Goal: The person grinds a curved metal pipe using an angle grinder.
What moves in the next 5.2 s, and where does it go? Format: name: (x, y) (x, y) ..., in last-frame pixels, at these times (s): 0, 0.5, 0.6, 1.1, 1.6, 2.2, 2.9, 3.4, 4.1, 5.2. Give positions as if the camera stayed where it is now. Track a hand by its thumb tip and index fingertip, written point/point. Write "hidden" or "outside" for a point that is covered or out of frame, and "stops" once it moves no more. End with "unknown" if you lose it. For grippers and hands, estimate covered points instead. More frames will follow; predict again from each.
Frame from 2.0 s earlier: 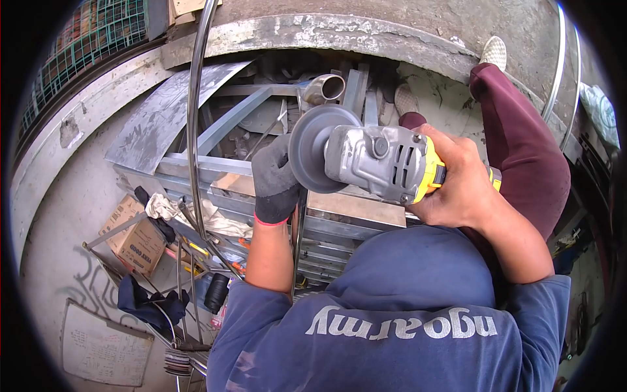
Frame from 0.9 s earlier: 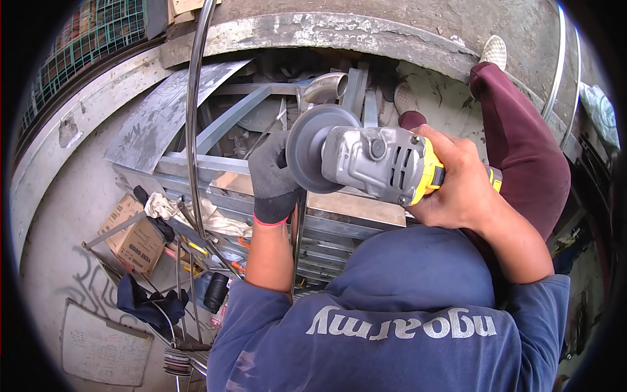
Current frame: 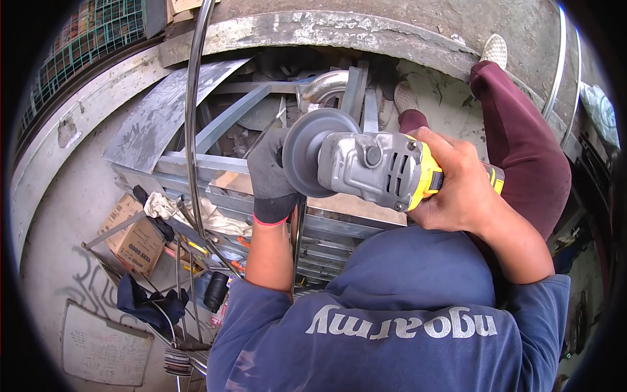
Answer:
long steel pipe with elbow end: (299, 222) (298, 222) (298, 222) (297, 221) (297, 221) (298, 221) (298, 221) (299, 224) (296, 237) (311, 104)
left hand: (320, 151)/(302, 133) (320, 150)/(302, 133) (319, 150)/(302, 134) (312, 150)/(300, 133) (307, 147)/(302, 132) (307, 148)/(302, 132) (316, 152)/(303, 133) (333, 158)/(306, 134) (330, 164)/(299, 141) (346, 174)/(317, 145)

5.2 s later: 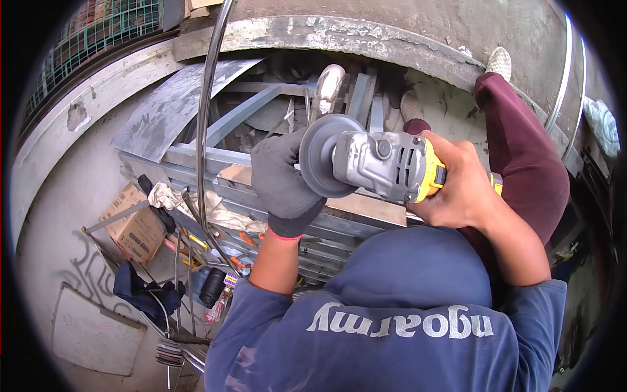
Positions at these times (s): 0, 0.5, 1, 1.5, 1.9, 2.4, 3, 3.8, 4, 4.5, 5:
yellow cordless angle grinder: (402, 167) hidden hidden (595, 258) (548, 183) (507, 240) (407, 315) (306, 303) (307, 298) (310, 304) (310, 304)
long steel pipe with elbow end: (323, 103) (317, 136) (283, 285) (264, 222) (264, 222) (264, 222) (264, 222) (264, 222) (264, 222) (278, 263) (289, 256)
left hand: (352, 169)/(327, 140) (318, 152)/(304, 164) (321, 179)/(272, 152) (430, 285)/(402, 280) (426, 314)/(405, 311) (418, 318)/(405, 315) (411, 320)/(404, 317) (399, 319)/(399, 317) (379, 323)/(377, 323) (305, 331)/(298, 333) (278, 320)/(272, 319)

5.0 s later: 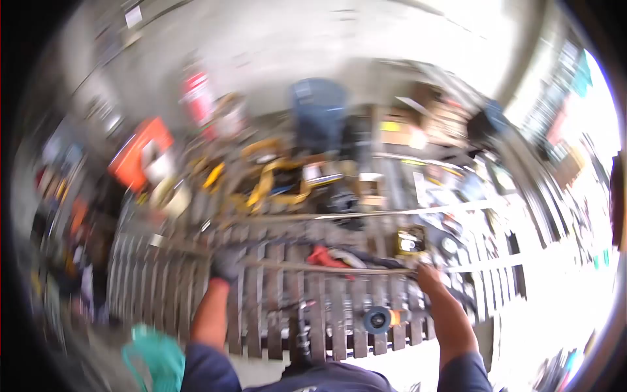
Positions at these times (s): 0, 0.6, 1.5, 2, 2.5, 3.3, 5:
long steel pipe with elbow end: (328, 269) (396, 298) (327, 347) outside outside outside hidden
left hand: (246, 257)/(253, 244) (227, 281)/(221, 266) unknown
right hand: (415, 274)/(416, 272) (481, 333)/(482, 325) unknown

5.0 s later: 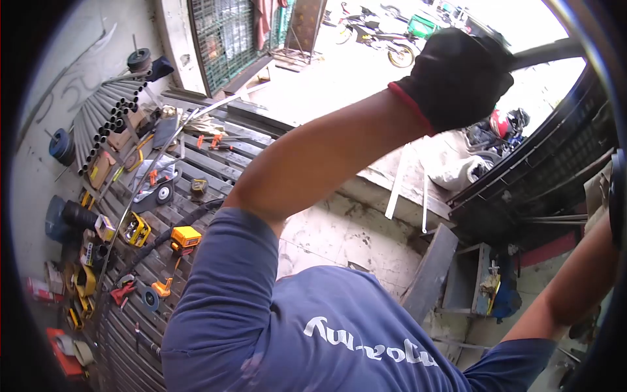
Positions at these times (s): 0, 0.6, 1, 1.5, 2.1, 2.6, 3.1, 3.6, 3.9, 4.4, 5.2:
yellow cordless angle grinder: (172, 269) (172, 269) (172, 269) (172, 269) (172, 269) (172, 269) (172, 269) (172, 269) (172, 269) (172, 269) (206, 254)
long steel pipe with elbow end: (539, 54) (160, 199) (132, 327) (127, 348) (150, 286) (125, 321) (126, 326) (131, 311) (151, 277) (144, 283) (151, 263)
left hand: (498, 69)/(481, 58) (299, 191)/(288, 191) (150, 343)/(148, 328) (112, 365)/(114, 362) (116, 358)/(117, 358) (120, 337)/(115, 341) (116, 339)/(111, 349) (113, 336)/(106, 339) (120, 324)/(107, 317) (142, 299)/(137, 289) (137, 292)/(134, 283)

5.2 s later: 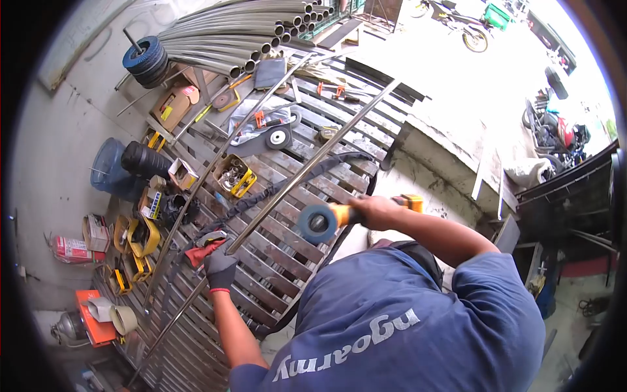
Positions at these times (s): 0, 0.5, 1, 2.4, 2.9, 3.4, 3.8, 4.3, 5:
yellow cordless angle grinder: (359, 212) (357, 123) (329, 103) (330, 106) (330, 106) (331, 112) (352, 120) (411, 166) (460, 209)
long steel pipe with elbow end: (260, 218) (272, 207) (276, 188) (290, 219) (291, 219) (263, 224) (230, 249) (225, 280) (211, 271)
rectangular gray metal bar: (384, 79) (384, 79) (384, 79) (366, 110) (360, 104) hidden hidden hidden hidden
left hand: (235, 253)/(230, 242) (231, 255)/(228, 252) (221, 248)/(216, 250) (229, 270)/(225, 271) (238, 264)/(234, 264) (223, 260)/(221, 262) (224, 254)/(222, 254) (249, 263)/(248, 258) (234, 246)/(229, 244)
right hand: (361, 220)/(351, 206) (360, 128)/(359, 126) (329, 97)/(334, 95) (395, 125)/(393, 108) (389, 130)/(386, 108) (328, 113)/(323, 102) (369, 127)/(350, 119) (422, 187)/(422, 177) (442, 222)/(443, 220)

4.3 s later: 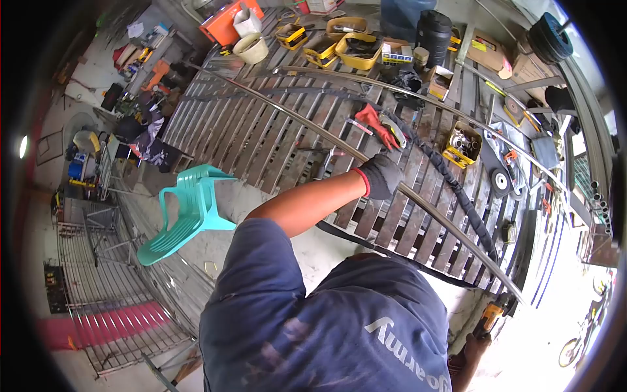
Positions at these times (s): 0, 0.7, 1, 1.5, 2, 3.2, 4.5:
yellow cordless angle grinder: (488, 323) (447, 375) (452, 380) (470, 381) (461, 388) hidden (544, 324)
long steel pipe with elbow end: (362, 160) (359, 138) (364, 136) (387, 151) (436, 185) (562, 300) (516, 256)
left hand: (388, 184)/(391, 180) (394, 159)/(393, 153) (399, 155)/(397, 149) (415, 167)/(420, 163) (408, 170)/(409, 164) (528, 387)/(545, 375) (548, 287)/(541, 288)
right hand: (470, 337)/(478, 335) (437, 361)/(437, 361) (446, 348)/(446, 349) (461, 358)/(460, 359) (463, 382)/(464, 383) unknown

